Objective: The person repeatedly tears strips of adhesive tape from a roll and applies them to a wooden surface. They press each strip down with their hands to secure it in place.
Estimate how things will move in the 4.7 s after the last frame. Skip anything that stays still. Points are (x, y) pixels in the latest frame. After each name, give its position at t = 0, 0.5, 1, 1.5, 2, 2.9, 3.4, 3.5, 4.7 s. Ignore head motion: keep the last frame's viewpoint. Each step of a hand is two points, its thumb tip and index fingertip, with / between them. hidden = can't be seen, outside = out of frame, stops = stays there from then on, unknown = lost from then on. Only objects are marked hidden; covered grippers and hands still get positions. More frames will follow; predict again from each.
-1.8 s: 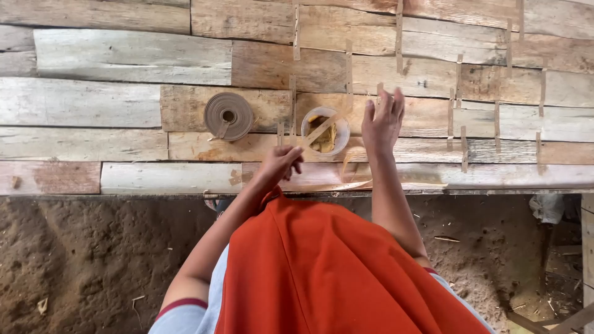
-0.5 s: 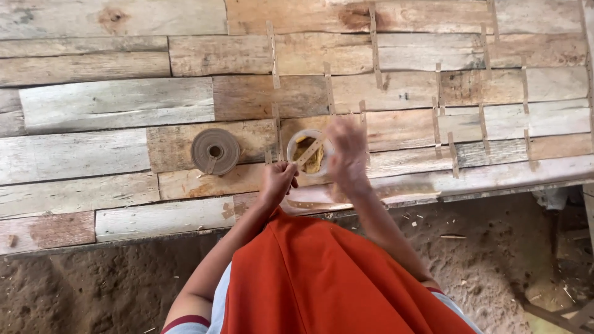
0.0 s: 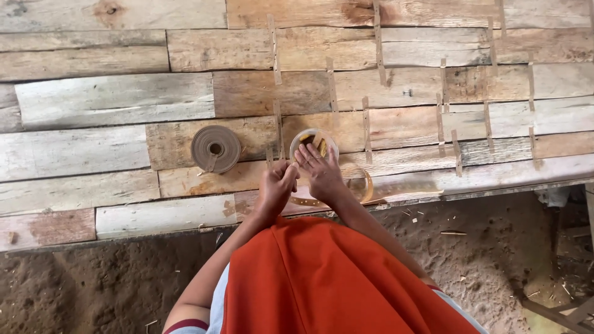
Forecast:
long brown paper tape strip: (314, 148) (288, 183) (272, 193) (301, 229) (293, 229) (301, 228) stops
left hand: (294, 167)/(298, 179) (277, 197)/(287, 217) (276, 223)/(282, 213) (204, 210)/(212, 197) (210, 212)/(223, 197) (216, 208)/(227, 193) (231, 205)/(231, 191) (232, 206)/(231, 191) (234, 222)/(232, 189)
right hand: (315, 180)/(295, 154) (317, 178)/(296, 152) (263, 163)/(269, 145) (231, 209)/(240, 203) (229, 216)/(234, 214) (223, 227)/(229, 226) (225, 231)/(228, 239) (225, 230)/(227, 238) (228, 235)/(231, 245)

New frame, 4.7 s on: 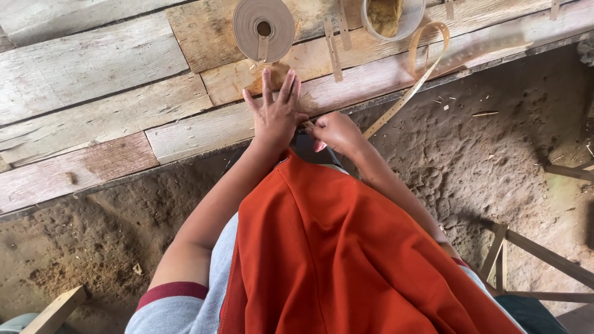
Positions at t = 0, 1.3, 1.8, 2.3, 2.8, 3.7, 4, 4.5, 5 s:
long brown paper tape strip: (399, 105) (436, 77) (437, 72) (444, 74) (457, 72) (394, 3) outside (407, 2) (392, 52)
left hand: (306, 119)/(297, 79) (305, 118)/(284, 72) (307, 118)/(283, 70) (297, 117)/(294, 74) (291, 112)/(297, 76) (378, 40)/(377, 52) (385, 29)/(385, 42) (385, 11)/outside outside
right hand: (311, 132)/(315, 143) (299, 80)/(319, 71) (294, 78)/(316, 59) (299, 112)/(315, 82) (304, 109)/(316, 81) outside outside (381, 49)/outside (368, 48)/(368, 8)

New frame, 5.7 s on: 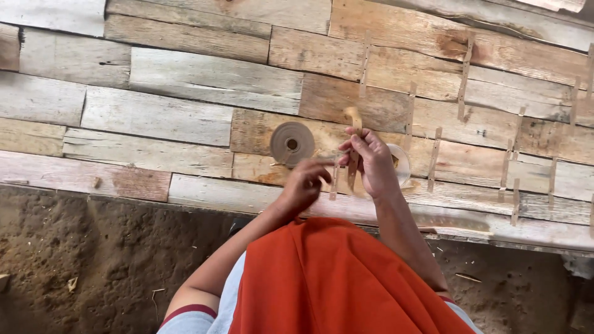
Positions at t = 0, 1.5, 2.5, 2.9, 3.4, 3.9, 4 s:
long brown paper tape strip: (354, 158) (300, 92) (372, 95) (370, 115) (372, 100) (374, 94) (375, 95)
left hand: (320, 177)/(330, 181) (309, 90)/(320, 107) (389, 51)/(398, 45) outside outside outside outside
right hand: (354, 137)/(350, 129) (301, 108)/(296, 109) (353, 98)/(351, 88) (327, 29)/(326, 37) (325, 20)/(321, 25) (329, 22)/(325, 30) (328, 22)/(324, 30)

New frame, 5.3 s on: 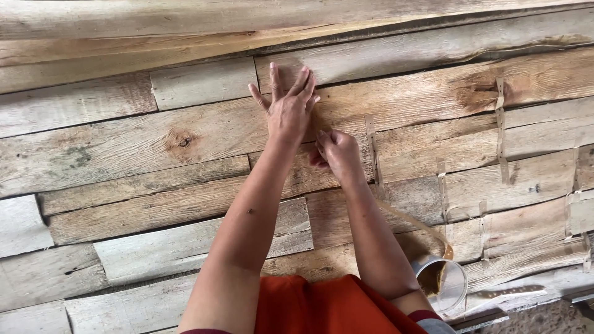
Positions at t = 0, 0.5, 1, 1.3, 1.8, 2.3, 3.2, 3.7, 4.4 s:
long brown paper tape strip: (413, 221) (412, 229) (413, 234) (415, 237) (415, 236) (408, 228) (400, 181) (405, 182) (413, 194)
short piece of brown tape: hidden hidden hidden hidden hidden hidden (316, 114) (314, 98) (314, 98)
left hand: (316, 98)/(312, 77) (317, 109)/(313, 72) (285, 120)/(323, 84) (292, 130)/(321, 95) (331, 142)/(319, 93) (335, 156)/(320, 93) (328, 154)/(307, 85) (330, 156)/(310, 87) (322, 123)/(321, 88)
right hand: (319, 132)/(314, 144) (323, 154)/(320, 159) (323, 154)/(319, 161) (321, 156)/(324, 166) (318, 152)/(316, 158) (323, 159)/(322, 165) (303, 72)/(344, 57) (306, 104)/(346, 81) (311, 165)/(364, 126)

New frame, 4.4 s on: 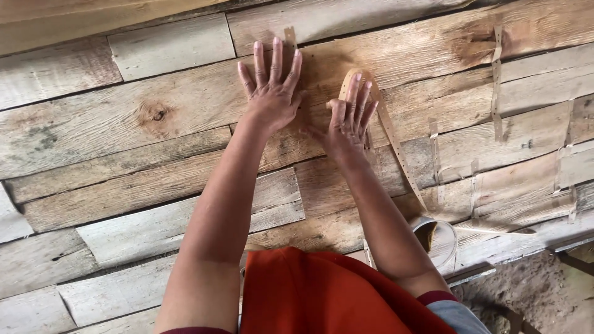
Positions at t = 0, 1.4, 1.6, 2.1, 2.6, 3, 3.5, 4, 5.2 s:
long brown paper tape strip: (401, 160) (350, 182) (428, 218) (386, 173) (385, 171) (397, 236) (388, 253) (423, 258) (404, 228)
left hand: (304, 90)/(302, 50) (296, 114)/(279, 82) (304, 101)/(288, 64) (300, 100)/(288, 61) (296, 92)/(281, 59) (330, 138)/(330, 115) (348, 288)/(348, 285) (387, 294)/(383, 292) (349, 285)/(350, 292)
right hand: (295, 136)/(349, 90) (319, 101)/(353, 82) (304, 90)/(331, 69) (292, 82)/(336, 66) (292, 54)/(327, 40) (307, 194)/(323, 176) (425, 245)/(445, 225) (451, 250)/(462, 226) (473, 196)/(471, 172)

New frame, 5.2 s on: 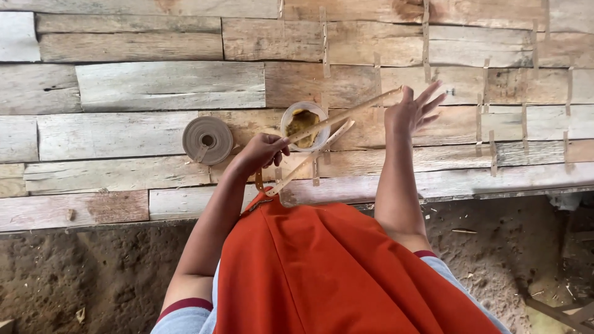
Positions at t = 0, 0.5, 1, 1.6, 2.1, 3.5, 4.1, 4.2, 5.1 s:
long brown paper tape strip: (342, 115) (332, 103) (323, 94) (280, 205) (275, 40) outside (280, 28) (279, 27) (280, 40)
left hand: (288, 139)/(288, 154) (293, 132)/(293, 149) (291, 130)/(294, 143) (244, 96)/(270, 100) (270, 78)/(276, 80) outside outside outside outside
right hand: (403, 111)/(402, 91) (374, 90)/(398, 71) (288, 160)/(291, 126) (290, 148)/(285, 129) outside outside outside outside outside

